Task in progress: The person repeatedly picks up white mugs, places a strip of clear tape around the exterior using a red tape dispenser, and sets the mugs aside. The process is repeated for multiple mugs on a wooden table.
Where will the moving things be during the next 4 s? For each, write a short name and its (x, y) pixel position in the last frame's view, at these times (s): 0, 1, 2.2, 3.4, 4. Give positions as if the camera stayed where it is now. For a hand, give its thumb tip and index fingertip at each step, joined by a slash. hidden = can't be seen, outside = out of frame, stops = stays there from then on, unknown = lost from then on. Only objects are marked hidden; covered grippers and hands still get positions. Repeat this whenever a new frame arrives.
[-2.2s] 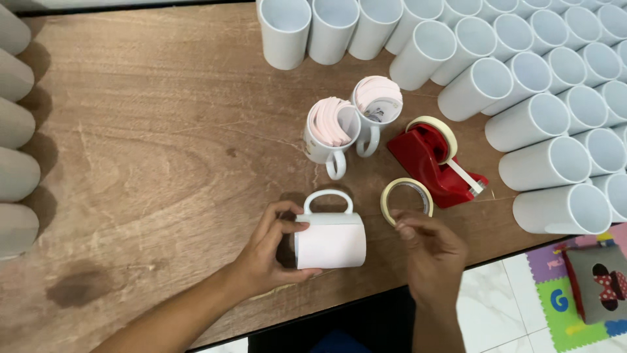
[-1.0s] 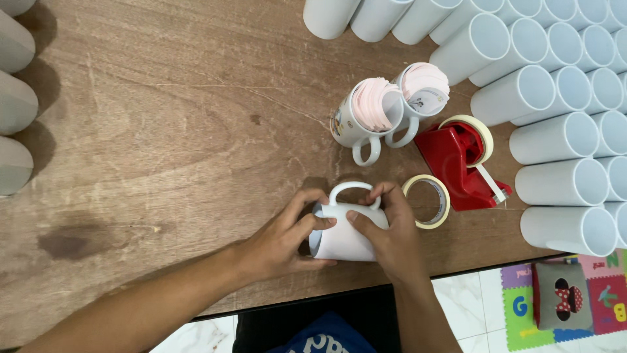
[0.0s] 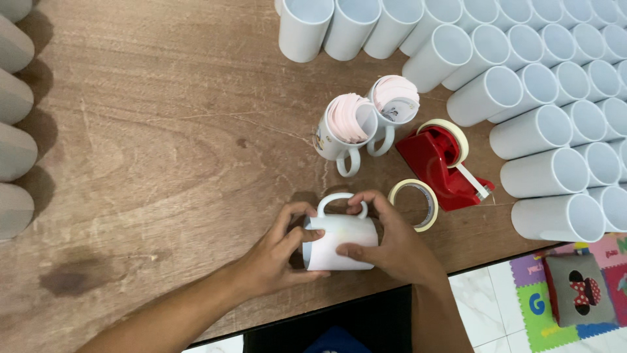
strip of clear tape: hidden (482, 171) (452, 239) (348, 264) (347, 263)
right hand: (338, 249)/(350, 209) (493, 175)/(486, 182) (448, 240)/(453, 234) (346, 264)/(376, 269) (345, 261)/(359, 248)

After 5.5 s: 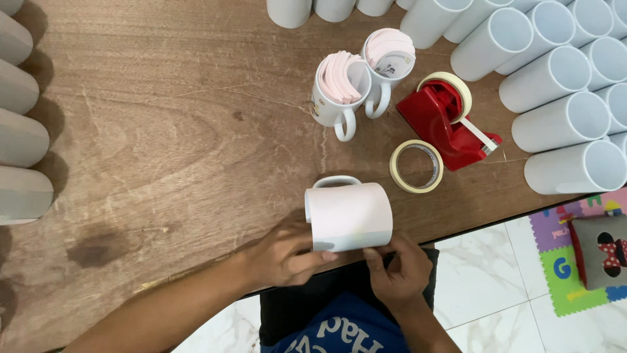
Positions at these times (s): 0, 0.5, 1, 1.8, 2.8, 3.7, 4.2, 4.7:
white ceramic mug: (349, 216) (332, 223) (326, 214) (328, 213) (325, 212) stops
pale pink paper sheet: (351, 208) (328, 200) hidden hidden hidden hidden hidden hidden
pale pink paper sheet: hidden hidden hidden (394, 50) (321, 213) stops
left hand: (328, 249)/(328, 255) (331, 260)/(327, 240) (318, 222)/(312, 192) (323, 223)/(314, 188) (311, 216)/(308, 183) (322, 241)/(310, 190) (317, 238)/(301, 206) (319, 247)/(301, 202)
right hand: (367, 246)/(377, 245) (354, 236)/(367, 233) (412, 98)/(413, 100) (402, 47)/(408, 32) (330, 236)/(308, 224) (325, 227)/(320, 195) (340, 232)/(337, 196) (341, 230)/(339, 194)

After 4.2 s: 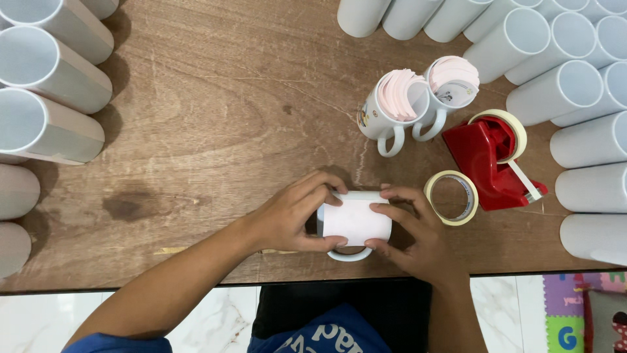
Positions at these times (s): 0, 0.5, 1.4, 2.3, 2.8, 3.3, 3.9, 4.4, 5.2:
strip of clear tape: hidden hidden hidden (528, 183) (537, 186) (540, 205) (430, 201) (356, 195) (354, 191)
right hand: (367, 241)/(372, 205) (367, 240)/(374, 205) (369, 239)/(376, 204) (536, 181)/(529, 177) (546, 189)/(539, 191) (541, 206)/(572, 208) (430, 209)/(433, 209) (354, 197)/(353, 194) (347, 190)/(358, 175)

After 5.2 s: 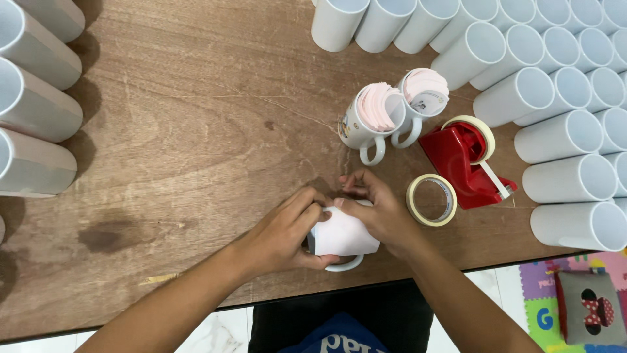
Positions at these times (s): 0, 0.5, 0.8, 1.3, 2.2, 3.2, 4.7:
strip of clear tape: hidden hidden hidden hidden (505, 178) (504, 205) (346, 260)
left hand: (335, 255)/(326, 219) (339, 257)/(327, 221) (342, 260)/(325, 224) (346, 260)/(325, 227) (345, 264)/(330, 228) (347, 264)/(329, 230) (340, 266)/(325, 229)
right hand: (336, 204)/(345, 188) (338, 261)/(354, 196) (341, 258)/(342, 214) (347, 259)/(351, 224) (516, 181)/(508, 187) (506, 206)/(529, 202) (346, 261)/(376, 271)

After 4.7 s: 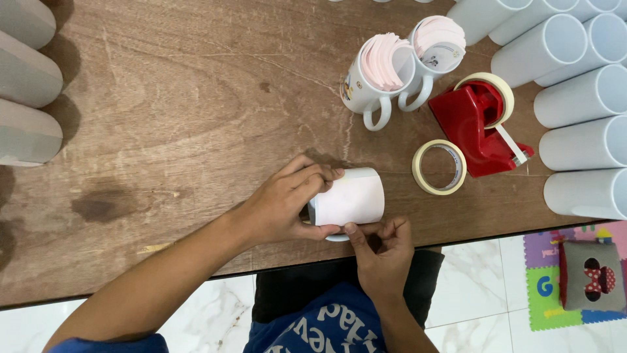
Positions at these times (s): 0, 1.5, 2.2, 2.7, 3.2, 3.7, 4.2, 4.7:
white ceramic mug: (347, 198) (347, 200) (346, 200) (347, 201) (345, 207) (321, 236) (224, 222) (131, 226)
left hand: (343, 232)/(327, 194) (342, 233)/(326, 193) (339, 235)/(327, 192) (334, 233)/(337, 164) (335, 239)/(324, 193) (315, 266)/(324, 262) (198, 269)/(200, 268) (84, 270)/(88, 271)
right hand: (350, 228)/(381, 237) (348, 229)/(375, 260) (346, 229)/(371, 257) (346, 232)/(371, 259) (345, 244)/(373, 267) (335, 263)/(359, 201) (231, 261)/(241, 194) (152, 264)/(139, 208)

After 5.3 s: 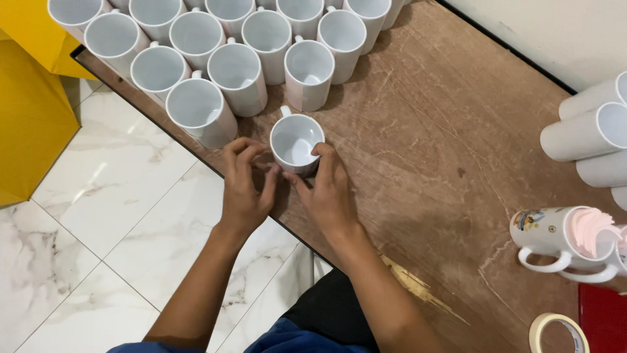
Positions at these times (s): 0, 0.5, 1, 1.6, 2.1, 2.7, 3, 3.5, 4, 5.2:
white ceramic mug: (297, 144) (276, 114) (272, 105) (288, 112) stops
white ceramic mug: (583, 132) (583, 132) (583, 132) (583, 132) (583, 132) (583, 132) (592, 132) (584, 123) (494, 239) (485, 297)
left hand: (277, 165)/(266, 148) (280, 170)/(269, 154) (275, 171)/(271, 145) (301, 201)/(297, 194) (512, 266)/(514, 241) (625, 177)/(597, 146) (605, 151)/(580, 118) (586, 143)/(576, 112) (504, 218)/(505, 212) (524, 301)/(526, 265)
right hand: (287, 173)/(315, 150) (268, 147)/(294, 119) (264, 139)/(290, 109) (298, 193)/(344, 143) (504, 257)/(558, 246) (615, 184)/(622, 174) (612, 166)/outside (613, 140)/(603, 134) (555, 283)/(576, 241) (492, 330)/(535, 307)

